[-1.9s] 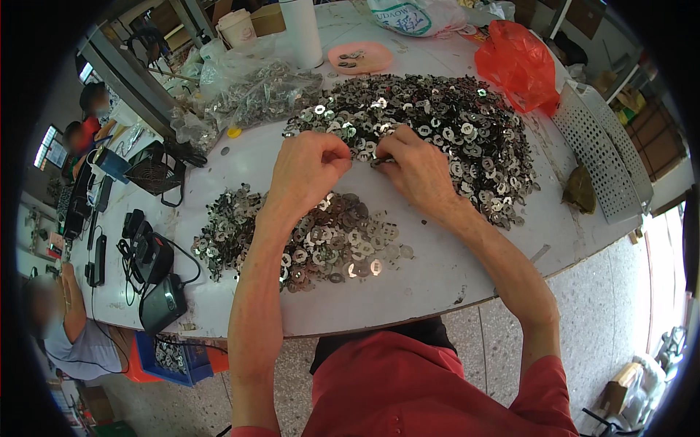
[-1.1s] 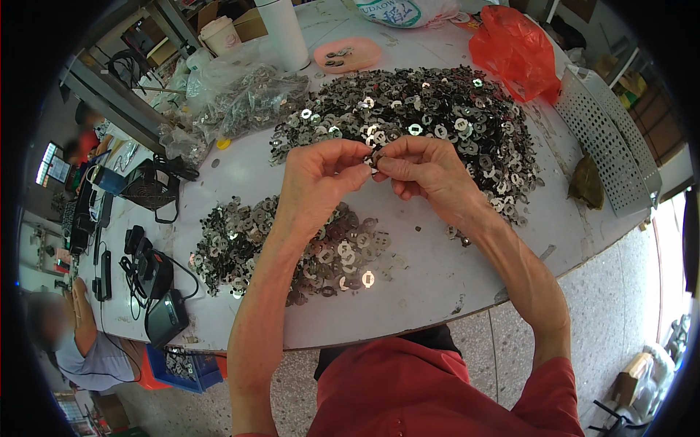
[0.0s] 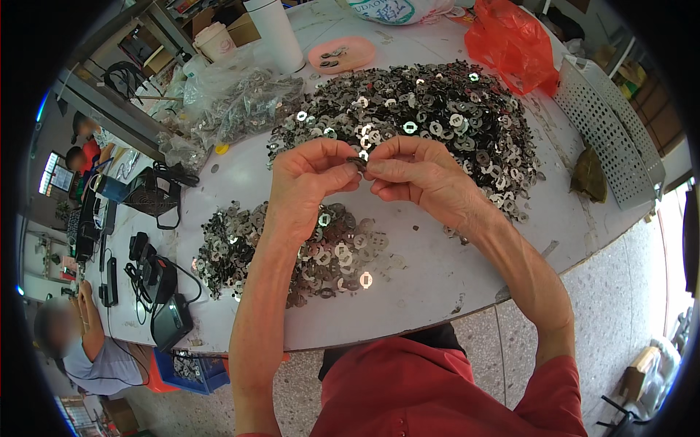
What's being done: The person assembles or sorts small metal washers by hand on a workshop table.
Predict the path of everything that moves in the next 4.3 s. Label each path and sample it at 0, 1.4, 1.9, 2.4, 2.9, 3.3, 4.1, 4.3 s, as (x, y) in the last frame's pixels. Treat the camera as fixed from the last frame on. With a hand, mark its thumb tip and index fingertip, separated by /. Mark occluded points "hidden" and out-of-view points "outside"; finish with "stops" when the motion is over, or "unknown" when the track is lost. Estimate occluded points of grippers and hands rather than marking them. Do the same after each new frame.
left hand: (350, 167)/(353, 153) (363, 178)/(366, 152) (362, 176)/(367, 155) (358, 166)/(359, 147) (352, 161)/(354, 138) (360, 166)/(362, 147) (358, 166)/(365, 154) (358, 165)/(364, 153)

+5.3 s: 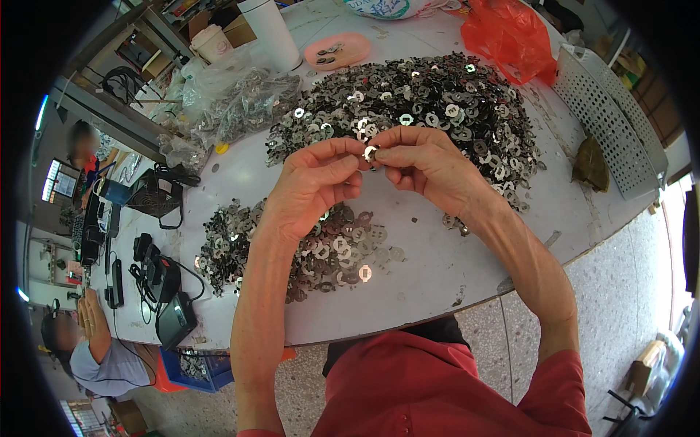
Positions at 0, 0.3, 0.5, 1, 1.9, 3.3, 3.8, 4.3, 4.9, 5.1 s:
stuck-together metal washers: (370, 155) (367, 160) (365, 158) (366, 168) (383, 189) (360, 168) (359, 178) (340, 230) hidden hidden
left hand: (353, 158)/(363, 150) (361, 162)/(362, 160) (358, 165)/(359, 158) (355, 164)/(361, 154) (342, 237)/(350, 228) (352, 164)/(355, 171) (352, 172)/(356, 178) (335, 160)/(343, 157) (361, 180)/(368, 170) (368, 184)/(375, 175)
right hand: (381, 153)/(373, 149) (375, 158)/(371, 155) (376, 153)/(372, 159) (374, 166)/(372, 159) (394, 199)/(358, 179) (373, 173)/(363, 157) (371, 195)/(353, 169) (361, 237)/(353, 225) (460, 224)/(450, 209) (455, 221)/(446, 209)

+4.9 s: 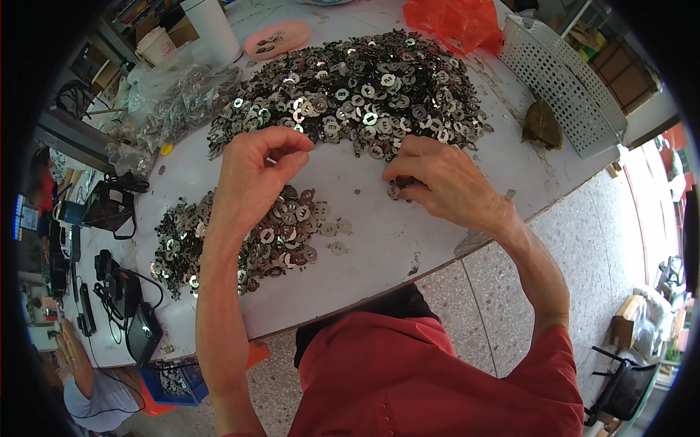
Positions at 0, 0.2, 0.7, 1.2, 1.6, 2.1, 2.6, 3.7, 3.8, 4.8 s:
small metal washer: (401, 182) (394, 186) (389, 200) (365, 180) (364, 179) (364, 178) hidden hidden hidden hidden
left hand: (300, 159)/(306, 148) (307, 163)/(313, 152) (318, 170)/(324, 159) (344, 190)/(358, 168) (348, 187)/(362, 170) (351, 181)/(358, 175) (327, 214)/(331, 208) (367, 191)/(376, 175) (367, 191)/(376, 177) (329, 228)/(319, 232)
right hand: (407, 193)/(395, 178) (402, 190)/(391, 179) (397, 203)/(390, 192) (374, 185)/(369, 177) (372, 174)/(361, 161) (376, 174)/(368, 165) (381, 175)/(377, 164) (386, 178)/(377, 172) (387, 180)/(376, 174) (404, 165)/(397, 158)

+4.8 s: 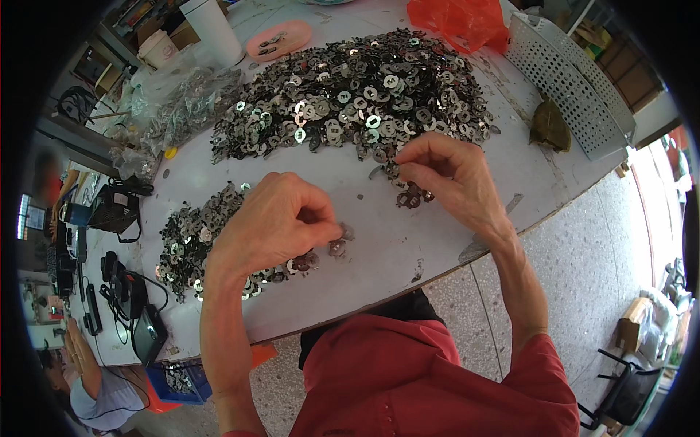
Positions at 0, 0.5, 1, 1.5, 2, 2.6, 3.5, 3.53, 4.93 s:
small metal washer: hidden hidden (387, 197) (386, 198) (385, 201) (356, 220) hidden hidden hidden
small metal washer: hidden hidden hidden hidden hidden (405, 205) (385, 215) (387, 216) (384, 210)
left hand: (331, 234)/(321, 237) (326, 234)/(310, 231) (370, 213)/(375, 195) (373, 214)/(375, 205) (375, 213)/(375, 204) (342, 231)/(346, 219) (364, 225)/(373, 208) (366, 225)/(372, 208) (373, 225)/(370, 216)
right hand: (407, 169)/(400, 162) (404, 212)/(406, 198) (397, 189)/(396, 193) (397, 192)/(387, 185) (397, 201)/(387, 188) (414, 194)/(409, 180) (402, 218)/(399, 215) (402, 215)/(398, 214) (391, 221)/(384, 203)

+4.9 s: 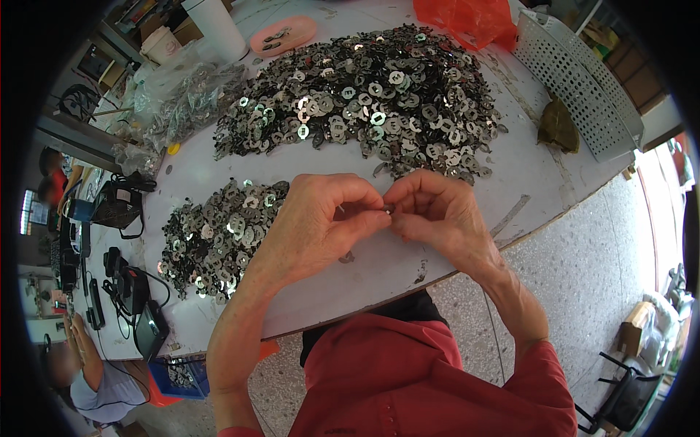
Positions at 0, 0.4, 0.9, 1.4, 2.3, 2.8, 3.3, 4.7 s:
small metal washer: hidden (403, 180) (403, 187) (401, 195) (379, 202) hidden hidden hidden
small metal washer: hidden hidden hidden hidden hidden (399, 198) (382, 201) hidden
left hand: (376, 224)/(374, 215) (325, 254)/(318, 246) (346, 224)/(342, 216) (367, 210)/(370, 194) (370, 195)/(378, 189) (327, 231)/(332, 221) (356, 216)/(360, 199) (338, 250)/(340, 241)
right hand: (396, 220)/(388, 203) (421, 184)/(413, 168) (414, 186)/(410, 178) (409, 185)/(406, 179) (397, 201)/(385, 191) (410, 201)/(405, 187) (398, 203)/(395, 193) (393, 167)/(388, 160)

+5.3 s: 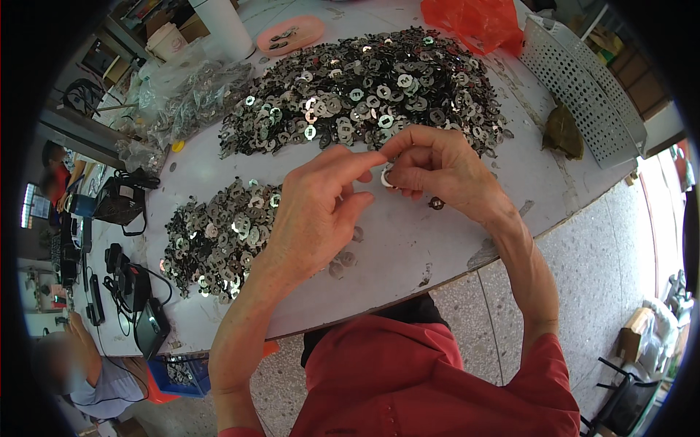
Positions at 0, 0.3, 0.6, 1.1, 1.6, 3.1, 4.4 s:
small metal washer: (388, 177) (388, 175) (388, 174) (355, 223) hidden hidden hidden
left hand: (363, 198)/(378, 172) (370, 197)/(387, 177) (370, 189)/(378, 177) (341, 222)/(342, 219) (327, 245)/(318, 243) (375, 196)/(384, 184) (361, 215)/(372, 197)
right hand: (397, 175)/(388, 161) (396, 183)/(381, 165) (395, 176)/(379, 166) (405, 157)/(399, 150) (401, 175)/(399, 167) (398, 188)/(395, 182) (405, 183)/(406, 181)

